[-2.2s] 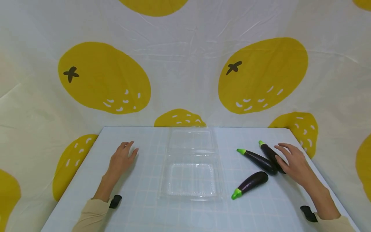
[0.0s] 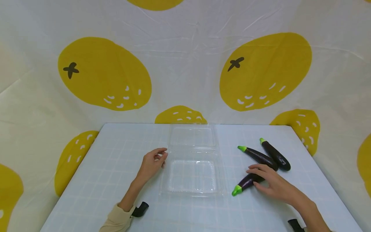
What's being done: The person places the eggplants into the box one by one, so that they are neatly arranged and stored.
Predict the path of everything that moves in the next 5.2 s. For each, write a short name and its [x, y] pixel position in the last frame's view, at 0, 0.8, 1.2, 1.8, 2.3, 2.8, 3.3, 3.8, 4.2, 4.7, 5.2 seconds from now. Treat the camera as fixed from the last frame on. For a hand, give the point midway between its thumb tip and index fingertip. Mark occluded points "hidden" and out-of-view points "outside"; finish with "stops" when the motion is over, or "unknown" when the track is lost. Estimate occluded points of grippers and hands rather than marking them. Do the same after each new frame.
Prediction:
dark purple eggplant with green stem: [252, 180] [252, 180] [251, 178] [250, 168] [245, 164] [239, 160] [232, 157] [222, 157] [213, 158] [203, 162] [197, 169]
right hand: [251, 181] [251, 183] [251, 181] [249, 171] [246, 167] [240, 163] [233, 161] [223, 160] [214, 161] [203, 165] [196, 172]

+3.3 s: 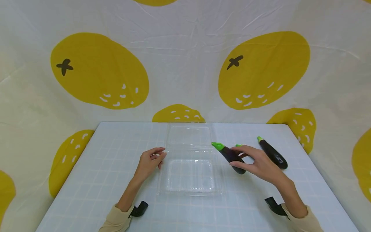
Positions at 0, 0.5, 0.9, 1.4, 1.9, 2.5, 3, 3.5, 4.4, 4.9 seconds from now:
dark purple eggplant with green stem: [231, 157] [222, 156] [212, 157] [203, 161] [196, 169] [193, 176] [192, 181] [192, 184] stops
right hand: [233, 160] [222, 159] [213, 160] [202, 164] [195, 171] [192, 178] [190, 182] [189, 186] [190, 185] [197, 175]

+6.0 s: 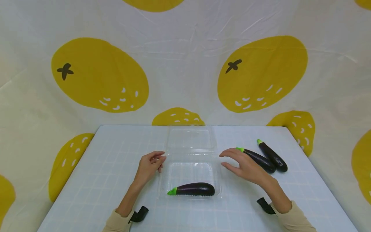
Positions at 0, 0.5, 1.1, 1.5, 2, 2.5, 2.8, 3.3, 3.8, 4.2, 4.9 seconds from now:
dark purple eggplant with green stem: [258, 159] [258, 159] [258, 159] [258, 159] [257, 159] [256, 159] [256, 159] [252, 158] [246, 156] [239, 154] [220, 154]
right hand: [222, 163] [233, 161] [246, 159] [254, 161] [256, 161] [256, 161] [257, 161] [253, 161] [247, 159] [241, 158] [221, 157]

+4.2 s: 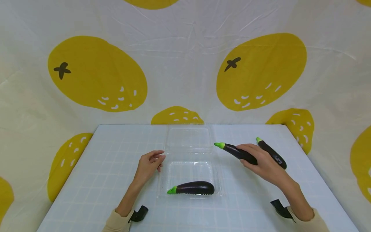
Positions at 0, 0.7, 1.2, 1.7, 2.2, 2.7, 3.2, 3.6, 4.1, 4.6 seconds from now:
dark purple eggplant with green stem: [239, 153] [219, 153] [205, 157] [196, 165] [192, 171] [192, 173] [192, 175] [192, 176] stops
right hand: [240, 156] [220, 156] [206, 161] [197, 168] [193, 174] [193, 176] [192, 177] [192, 178] [198, 171] [211, 164]

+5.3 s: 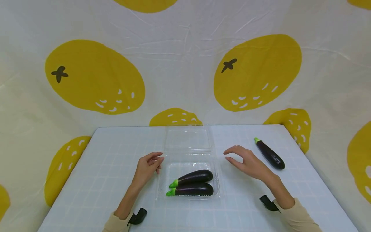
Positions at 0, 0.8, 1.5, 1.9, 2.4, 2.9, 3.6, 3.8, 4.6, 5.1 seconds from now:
dark purple eggplant with green stem: [271, 154] [271, 154] [271, 154] [271, 154] [270, 153] [269, 153] [259, 152] [257, 152] [243, 152] [228, 151]
right hand: [226, 159] [245, 154] [264, 151] [268, 152] [269, 155] [269, 155] [263, 154] [260, 154] [246, 153] [232, 154]

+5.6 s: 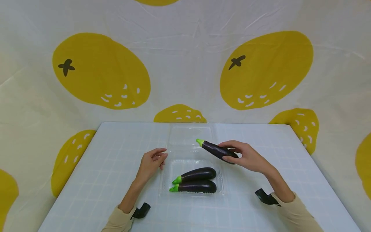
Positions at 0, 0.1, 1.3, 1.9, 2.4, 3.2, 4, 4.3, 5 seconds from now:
dark purple eggplant with green stem: [219, 151] [215, 152] [194, 161] stops
left hand: [166, 154] [166, 154] [166, 154] [166, 154] [166, 155] [164, 151] [165, 141] [166, 139] [166, 138]
right hand: [222, 154] [218, 154] [196, 163] [195, 165] [197, 165] [208, 153] [214, 140] [215, 138] [217, 136]

